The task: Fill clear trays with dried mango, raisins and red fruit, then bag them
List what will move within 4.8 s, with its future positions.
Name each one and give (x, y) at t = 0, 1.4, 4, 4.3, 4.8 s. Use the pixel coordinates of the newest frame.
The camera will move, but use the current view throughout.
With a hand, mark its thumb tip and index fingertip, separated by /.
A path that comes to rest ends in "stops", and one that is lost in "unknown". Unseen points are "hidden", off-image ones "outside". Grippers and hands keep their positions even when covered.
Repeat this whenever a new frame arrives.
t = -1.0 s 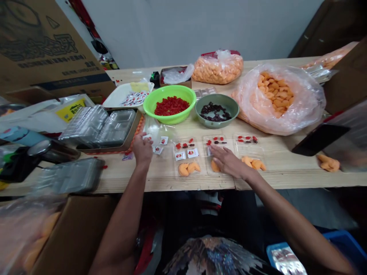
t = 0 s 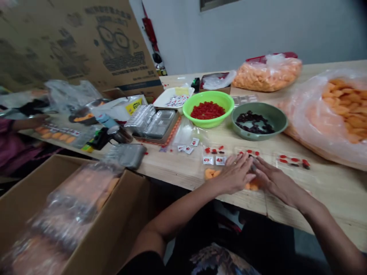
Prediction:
left hand: (249, 172)/(249, 157) (295, 167)/(281, 169) (184, 155)/(186, 151) (161, 128)/(162, 129) (165, 128)/(163, 130)
right hand: (254, 171)/(247, 160) (335, 176)/(321, 166) unknown

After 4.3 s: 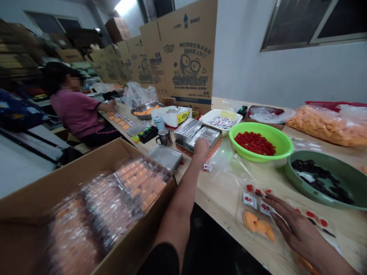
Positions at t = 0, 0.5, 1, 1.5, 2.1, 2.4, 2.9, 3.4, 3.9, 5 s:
clear plastic tray lid: hidden hidden hidden hidden hidden hidden (206, 136) (240, 155) (261, 182) (249, 188)
left hand: (210, 145)/(208, 146) (210, 146)/(207, 146) (218, 145)/(207, 134) (215, 140)/(213, 141) (211, 142)/(210, 143) (212, 143)/(210, 143) (216, 142)/(213, 141) (238, 144)/(239, 144) (259, 191)/(244, 171) (202, 142)/(198, 136)
right hand: (273, 216)/(260, 200) (256, 215)/(245, 205) (248, 211)/(237, 201) (259, 217)/(247, 206) (255, 214)/(243, 205) (255, 214)/(243, 206) (254, 216)/(242, 207) (262, 154)/(246, 139) (286, 192)/(287, 186) (252, 180)/(249, 175)

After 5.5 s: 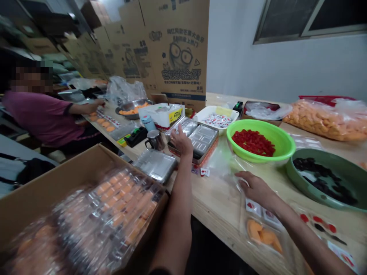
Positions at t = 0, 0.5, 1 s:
clear plastic tray lid: hidden (214, 124) outside
left hand: (183, 134)/(181, 127) (198, 129)/(196, 130) (366, 266)/outside
right hand: (241, 180)/(234, 175) (254, 161)/(246, 154) outside/(340, 191)

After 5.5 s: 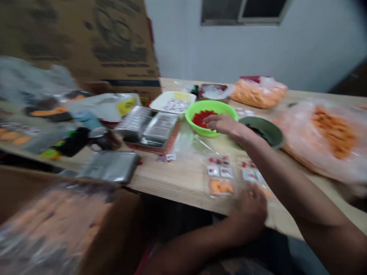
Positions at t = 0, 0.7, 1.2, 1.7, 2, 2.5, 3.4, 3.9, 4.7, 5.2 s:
clear plastic tray lid: (220, 175) (220, 175) (220, 175) (220, 175) (220, 175) (220, 175) (220, 175) (220, 175) (222, 162) (179, 134)
clear plastic tray lid: hidden (295, 187) (295, 189) (304, 203) (300, 193) (302, 190) stops
left hand: (258, 205)/(258, 192) (272, 191)/(260, 171) (270, 185)/(259, 167) (319, 240)/(319, 223) (307, 221)/(312, 210) (271, 186)/(269, 173) (258, 174)/(258, 171) (235, 184)/(230, 172) (235, 192)/(233, 182) (169, 145)/(169, 136)
right hand: (207, 126)/(203, 126) (314, 186)/(316, 175) (290, 173)/(284, 162) (308, 179)/(301, 175) (310, 182)/(304, 170) (298, 182)/(297, 170) (272, 190)/(268, 173) (261, 182)/(257, 170) (211, 143)/(212, 143) (191, 124)/(192, 122)

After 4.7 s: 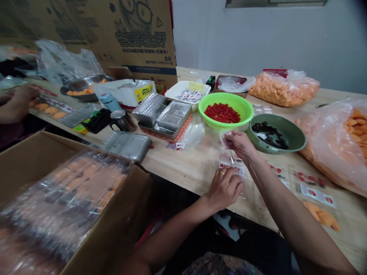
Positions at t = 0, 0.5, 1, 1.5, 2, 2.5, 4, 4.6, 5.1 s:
clear tray of dried mango and fruit: (231, 168) (231, 168) (231, 168) (231, 168) (231, 168) (231, 168) hidden (260, 204) (254, 208)
clear plastic bag: hidden hidden (194, 120) (196, 117) (209, 144) (210, 156) (211, 156) (219, 155) (229, 152)
clear plastic tray lid: (231, 155) (191, 121) hidden hidden hidden hidden hidden hidden hidden
left hand: (240, 186)/(239, 176) (181, 130)/(182, 121) (192, 125)/(192, 126) (195, 126)/(197, 126) (206, 161)/(207, 161) (211, 169)/(213, 171) (217, 180)/(226, 174) (208, 163)/(222, 148) (218, 176)/(242, 164)
right hand: (223, 135)/(224, 135) (205, 112)/(206, 110) unknown

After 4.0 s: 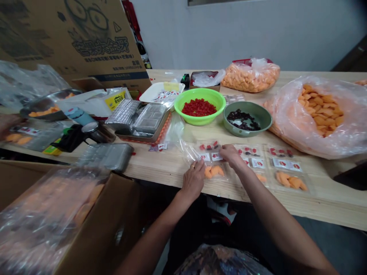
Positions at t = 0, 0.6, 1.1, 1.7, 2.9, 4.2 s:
clear tray of dried mango and fruit: hidden (234, 185) (233, 189) (233, 200) (216, 181) (214, 156)
clear plastic bag: (190, 151) (193, 149) (200, 144) (209, 161) (207, 159) (214, 158)
left hand: (199, 172)/(207, 165) (184, 158)/(194, 142) (195, 168)/(211, 152) (196, 165)/(213, 150) (213, 174)/(207, 159) (205, 171)/(201, 160)

